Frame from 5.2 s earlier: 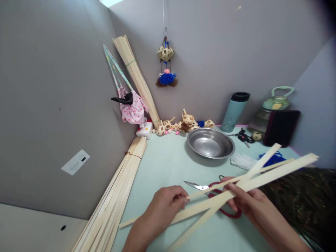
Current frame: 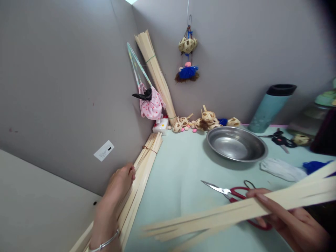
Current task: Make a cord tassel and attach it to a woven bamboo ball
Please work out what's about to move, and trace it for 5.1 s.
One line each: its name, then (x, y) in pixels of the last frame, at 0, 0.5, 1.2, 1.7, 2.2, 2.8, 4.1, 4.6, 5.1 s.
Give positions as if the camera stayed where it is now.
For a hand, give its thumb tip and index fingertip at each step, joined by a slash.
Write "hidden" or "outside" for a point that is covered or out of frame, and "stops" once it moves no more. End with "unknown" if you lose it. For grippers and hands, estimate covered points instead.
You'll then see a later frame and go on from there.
bunch of loose bamboo strips: hidden hidden (276, 209) (261, 207) (265, 204) (255, 199) (249, 198) stops
thin bamboo strip: hidden (168, 174) (186, 160) (158, 160) (155, 187) stops
left hand: (133, 171)/(133, 178) (167, 181)/(164, 183) (186, 159)/(188, 161) (164, 155)/(165, 149) (215, 190)/(213, 197) (215, 193)/(213, 198) (215, 201)/(213, 198) (215, 198)/(214, 197) (213, 195)/(212, 194)

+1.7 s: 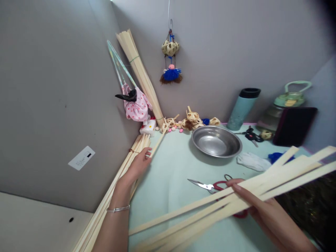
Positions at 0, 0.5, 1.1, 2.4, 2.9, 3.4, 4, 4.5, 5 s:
bunch of loose bamboo strips: (236, 199) (239, 196) (232, 193) (227, 192) (226, 192) (226, 194) (226, 195) (225, 195) (196, 185)
thin bamboo strip: (145, 162) (141, 192) stops
left hand: (151, 157)/(152, 151) (198, 187)/(198, 194) (199, 190)/(198, 195) (200, 198)/(197, 195) (199, 195)/(198, 194) (197, 193)/(196, 191) (192, 186)/(195, 188) (204, 204)/(204, 200) (193, 196)/(196, 199)
right hand: (231, 182)/(225, 184) (234, 180)/(229, 179) (229, 184)/(224, 180) (231, 182)/(227, 178) (234, 181)/(230, 179) (236, 182)/(231, 181) (237, 180)/(233, 179) (237, 179)/(233, 177) (230, 186)/(226, 182)

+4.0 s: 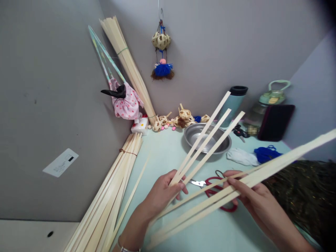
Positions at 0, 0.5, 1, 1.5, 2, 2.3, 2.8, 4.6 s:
bunch of loose bamboo strips: (218, 193) (217, 192) (189, 184) (131, 170) (135, 173) stops
narrow flexible bamboo strip: (220, 182) (224, 179) (228, 177) (232, 175) (204, 177) (181, 168) (216, 183) (225, 168)
left hand: (185, 185)/(188, 186) (196, 203)/(197, 198) (186, 195)/(189, 198) (141, 159)/(140, 150) (174, 169)/(181, 176) (147, 160)/(157, 163) (188, 190)/(187, 198) (192, 186)/(190, 185)
right hand: (228, 177)/(224, 175) (227, 175)/(223, 174) (221, 183)/(218, 179) (252, 166)/(247, 163) (246, 167)/(238, 165) (248, 166)/(240, 166) (240, 170)/(233, 168) (265, 163)/(255, 162)

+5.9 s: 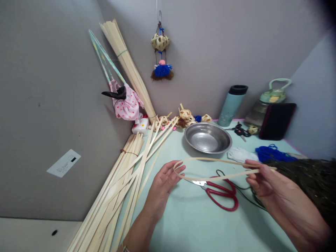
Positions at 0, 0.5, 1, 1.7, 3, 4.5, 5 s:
narrow flexible bamboo strip: (218, 172) (216, 174) (216, 170) (199, 173) (185, 180) (201, 204) (205, 164)
left hand: (178, 172)/(180, 162) (179, 176)/(183, 161) (175, 169)/(178, 160) (160, 162)/(165, 160) (189, 182)/(194, 177) (190, 176)/(194, 175) (176, 159)/(176, 158)
right hand: (258, 168)/(246, 162) (256, 168)/(245, 163) (256, 167)/(247, 163) (236, 179)/(235, 176) unknown

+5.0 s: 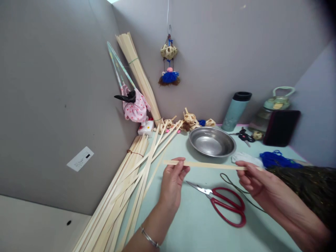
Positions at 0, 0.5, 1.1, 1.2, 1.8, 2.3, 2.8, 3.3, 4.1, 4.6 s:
narrow flexible bamboo strip: (210, 165) (228, 140) (219, 139) (218, 137) (216, 136) (231, 124) (239, 114) (209, 130) (208, 136) (208, 135)
left hand: (183, 160)/(182, 159) (190, 149)/(187, 147) (180, 113)/(179, 112) (179, 112)/(178, 112) (178, 110)/(178, 110) (180, 110)/(181, 112) (200, 131)/(200, 127) (194, 124)/(197, 129) (193, 131)/(196, 136) (194, 131)/(196, 136)
right hand: (244, 164)/(237, 163) (248, 135)/(243, 139) (231, 134)/(233, 141) (231, 134)/(233, 141) (232, 134)/(233, 141) (247, 119)/(244, 127) (270, 110)/(267, 111) (250, 115)/(250, 114) (250, 113)/(250, 110) (250, 113)/(250, 111)

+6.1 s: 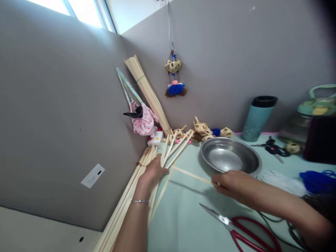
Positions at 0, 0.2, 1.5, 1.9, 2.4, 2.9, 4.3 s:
bunch of loose bamboo strips: (156, 172) (155, 172) (149, 175) (136, 141) (164, 151) (227, 170) (214, 165)
narrow flexible bamboo strip: (205, 180) (206, 189) (212, 198) stops
left hand: (168, 171)/(162, 157) (164, 169)/(162, 159) (157, 167)/(154, 170) (153, 137)/(162, 142) (167, 136)/(184, 143) (234, 168)/(236, 175) (227, 168)/(223, 161)
right hand: (219, 185)/(223, 193) (220, 190)/(214, 191) (215, 185)/(212, 183) (213, 196)/(204, 190) (217, 182)/(204, 175) (229, 150)/(230, 158) (222, 151)/(222, 154)

